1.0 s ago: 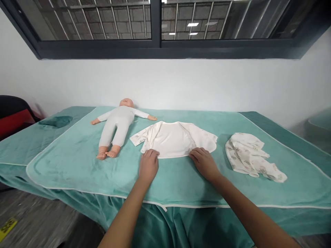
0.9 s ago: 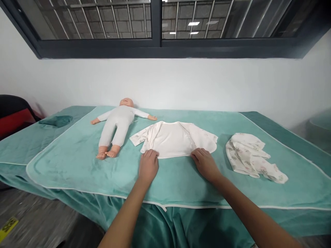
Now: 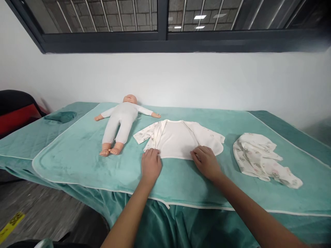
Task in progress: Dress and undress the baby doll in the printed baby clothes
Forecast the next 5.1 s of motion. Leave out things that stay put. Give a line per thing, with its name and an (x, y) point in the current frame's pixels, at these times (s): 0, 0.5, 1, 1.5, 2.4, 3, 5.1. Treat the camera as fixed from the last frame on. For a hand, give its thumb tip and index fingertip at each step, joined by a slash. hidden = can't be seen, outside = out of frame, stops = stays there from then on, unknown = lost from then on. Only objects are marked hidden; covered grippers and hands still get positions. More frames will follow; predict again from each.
baby doll: (123, 117) (123, 117) (123, 117) (123, 117) (123, 117) (123, 117) (158, 123)
left hand: (156, 156)/(160, 155) (160, 154)/(162, 154) (157, 153)/(160, 153) (141, 139)/(138, 136) (136, 134)/(139, 129) (148, 136)/(147, 132) (165, 174)/(156, 166)
right hand: (192, 153)/(194, 158) (167, 152)/(171, 156) (167, 142)/(168, 141) (162, 140)/(166, 132) stops

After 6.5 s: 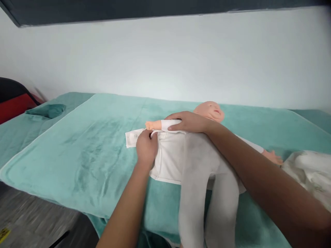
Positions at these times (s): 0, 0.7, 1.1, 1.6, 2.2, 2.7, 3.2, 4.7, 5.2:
baby doll: (208, 152) (205, 153) (208, 151) (193, 150) (195, 149) (193, 151) (188, 150) (190, 154) (186, 158)
printed baby shirt: (172, 156) (174, 154) (182, 143) (210, 141) (207, 152) (207, 152) (207, 152) (231, 130) (202, 141)
left hand: (156, 134)/(156, 137) (175, 130)/(174, 131) (184, 115)/(179, 120) (222, 128)/(212, 132) (168, 173)/(170, 167) (168, 166)/(167, 173) (227, 130)/(229, 127) (210, 111)/(203, 106) (162, 129)/(159, 133)
right hand: (169, 128)/(165, 123) (199, 114)/(197, 117) (231, 126)/(226, 137) (211, 138)/(206, 122) (213, 136)/(208, 123) (209, 139)/(206, 123) (213, 145)/(208, 146) (214, 163)/(199, 138) (214, 135)/(214, 143)

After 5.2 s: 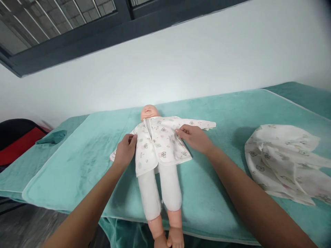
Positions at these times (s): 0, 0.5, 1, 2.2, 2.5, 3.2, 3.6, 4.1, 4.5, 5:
baby doll: (157, 155) (159, 141) (161, 134) (149, 140) stops
printed baby shirt: (159, 140) (159, 129) (162, 123) stops
printed baby pants: (285, 163) (285, 163) (285, 163) (285, 163) (285, 163) (285, 163) (278, 153) (273, 164) (216, 161) (205, 159)
left hand: (137, 136)/(138, 138) (148, 123)/(148, 123) (141, 131)/(137, 126) (124, 127)/(124, 126) (128, 131)/(129, 124) (126, 137)/(127, 131) (128, 146)/(128, 139) unknown
right hand: (176, 131)/(180, 138) (173, 129)/(175, 129) (177, 129)/(180, 127) (193, 127)/(194, 120) (194, 126)/(196, 120) (205, 154)/(205, 145) (266, 191)/(267, 172) (267, 186)/(259, 179) (271, 167)/(253, 160) (222, 167)/(221, 157)

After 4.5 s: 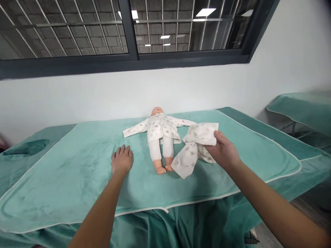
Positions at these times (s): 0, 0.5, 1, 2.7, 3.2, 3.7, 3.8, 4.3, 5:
printed baby pants: (197, 145) (190, 151) (189, 152) (149, 182) (152, 183) (148, 160) (155, 160) (151, 176) (160, 186)
left hand: (130, 152)/(129, 147) (130, 153)/(129, 148) (129, 153)/(129, 148) (147, 169)/(154, 161) (151, 186)/(149, 172) (116, 163)/(112, 151) (119, 157)/(113, 142) (144, 146)/(138, 147) (157, 163)/(161, 159)
right hand: (215, 131)/(210, 132) (200, 147)/(199, 144) (199, 147)/(199, 141) (176, 207)/(179, 210) (157, 164)/(161, 156) (157, 130)/(161, 123) (152, 135)/(153, 126) (160, 178)/(158, 170) (159, 166)/(151, 164)

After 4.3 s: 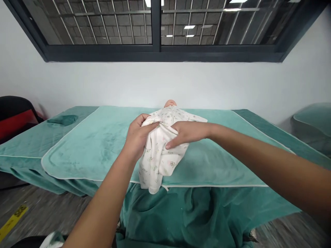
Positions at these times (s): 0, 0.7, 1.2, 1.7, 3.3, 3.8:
printed baby pants: (159, 152) (166, 161) (162, 174) (171, 188) (182, 153) (173, 148)
left hand: (159, 123)/(153, 124) (167, 138)/(170, 138) (164, 148)/(166, 148) (176, 171)/(178, 167) (195, 136)/(190, 136) (185, 122)/(182, 122)
right hand: (169, 148)/(167, 144) (169, 141)/(162, 140) (168, 173)/(159, 164) (182, 177)/(172, 172) unknown

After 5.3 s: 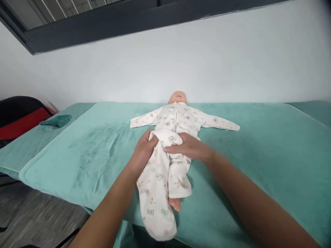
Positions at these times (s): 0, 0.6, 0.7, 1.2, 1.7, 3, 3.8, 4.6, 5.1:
printed baby pants: (164, 176) (166, 168) (169, 169) (173, 191) (165, 201) (157, 173) (160, 171) (166, 171) (166, 171)
left hand: (162, 133)/(160, 138) (167, 139)/(168, 138) (171, 151)/(171, 148) (164, 182)/(161, 172) (148, 212)/(147, 208) (147, 136)/(143, 148) (144, 157)/(143, 165) (154, 145)/(158, 138) (164, 138)/(163, 140)
right hand: (166, 148)/(163, 146) (169, 149)/(163, 143) (171, 141)/(164, 137) (169, 172)/(163, 169) (165, 177)/(166, 178) (159, 177)/(162, 173) (163, 160)/(158, 155) (175, 136)/(180, 132) (177, 137)/(181, 142)

